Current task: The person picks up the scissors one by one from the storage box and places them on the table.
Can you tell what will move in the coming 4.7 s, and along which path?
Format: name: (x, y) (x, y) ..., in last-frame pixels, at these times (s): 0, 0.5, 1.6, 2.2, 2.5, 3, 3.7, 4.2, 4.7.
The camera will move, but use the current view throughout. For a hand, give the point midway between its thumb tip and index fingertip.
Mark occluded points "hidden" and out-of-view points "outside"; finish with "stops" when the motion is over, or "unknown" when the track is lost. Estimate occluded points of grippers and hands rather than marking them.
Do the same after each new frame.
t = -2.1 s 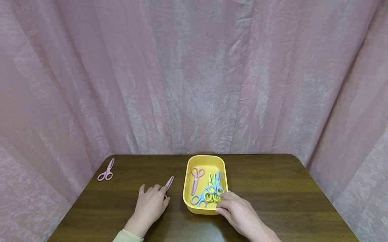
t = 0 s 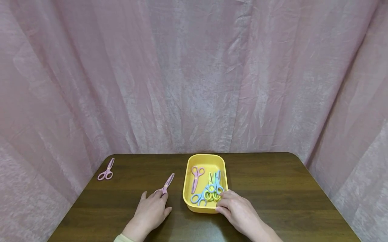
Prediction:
pink scissors: (166, 186) (166, 185) (153, 177) (134, 172) (129, 171) (123, 170) stops
left hand: (168, 201) (168, 200) (157, 188) (141, 180) (135, 179) (130, 177) (128, 176) (128, 176) (138, 173)

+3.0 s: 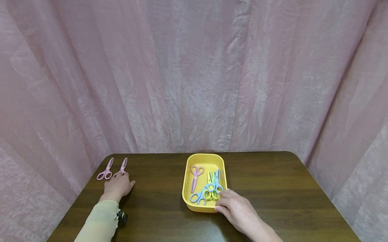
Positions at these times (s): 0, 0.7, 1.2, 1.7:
left hand: (129, 177) (128, 176) (127, 176) (137, 173)

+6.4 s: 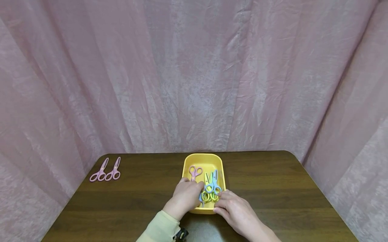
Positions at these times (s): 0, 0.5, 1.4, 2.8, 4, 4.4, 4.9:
light blue scissors: (201, 196) (201, 195) (202, 191) (199, 180) (183, 176) (177, 179) (172, 182)
left hand: (197, 197) (196, 197) (195, 198) (191, 184) (174, 185) (169, 187) (166, 188)

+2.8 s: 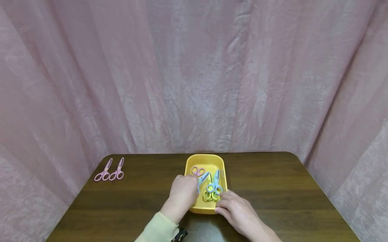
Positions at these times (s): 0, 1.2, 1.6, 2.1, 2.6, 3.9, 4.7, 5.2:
light blue scissors: (201, 180) (184, 176) (179, 179) (174, 181) (171, 186) (170, 189) stops
left hand: (193, 184) (176, 185) (171, 187) (168, 188) (164, 192) (163, 195) (164, 194) (169, 203)

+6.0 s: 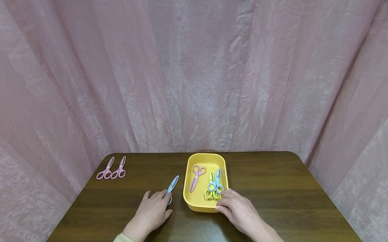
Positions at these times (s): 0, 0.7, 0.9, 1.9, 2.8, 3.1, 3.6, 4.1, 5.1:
light blue scissors: (171, 188) (171, 188) (172, 188) (169, 183) (161, 177) (160, 174) (154, 171) (147, 168) (137, 167)
left hand: (170, 202) (172, 206) (171, 206) (172, 199) (165, 190) (164, 188) (159, 184) (154, 179) (145, 176)

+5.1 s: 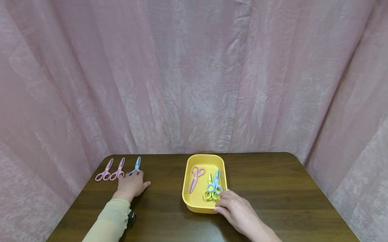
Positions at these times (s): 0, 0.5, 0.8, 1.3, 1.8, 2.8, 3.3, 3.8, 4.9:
left hand: (144, 177) (142, 177) (142, 177) (140, 178) (140, 178) (139, 177) (144, 175) (154, 173) (178, 174)

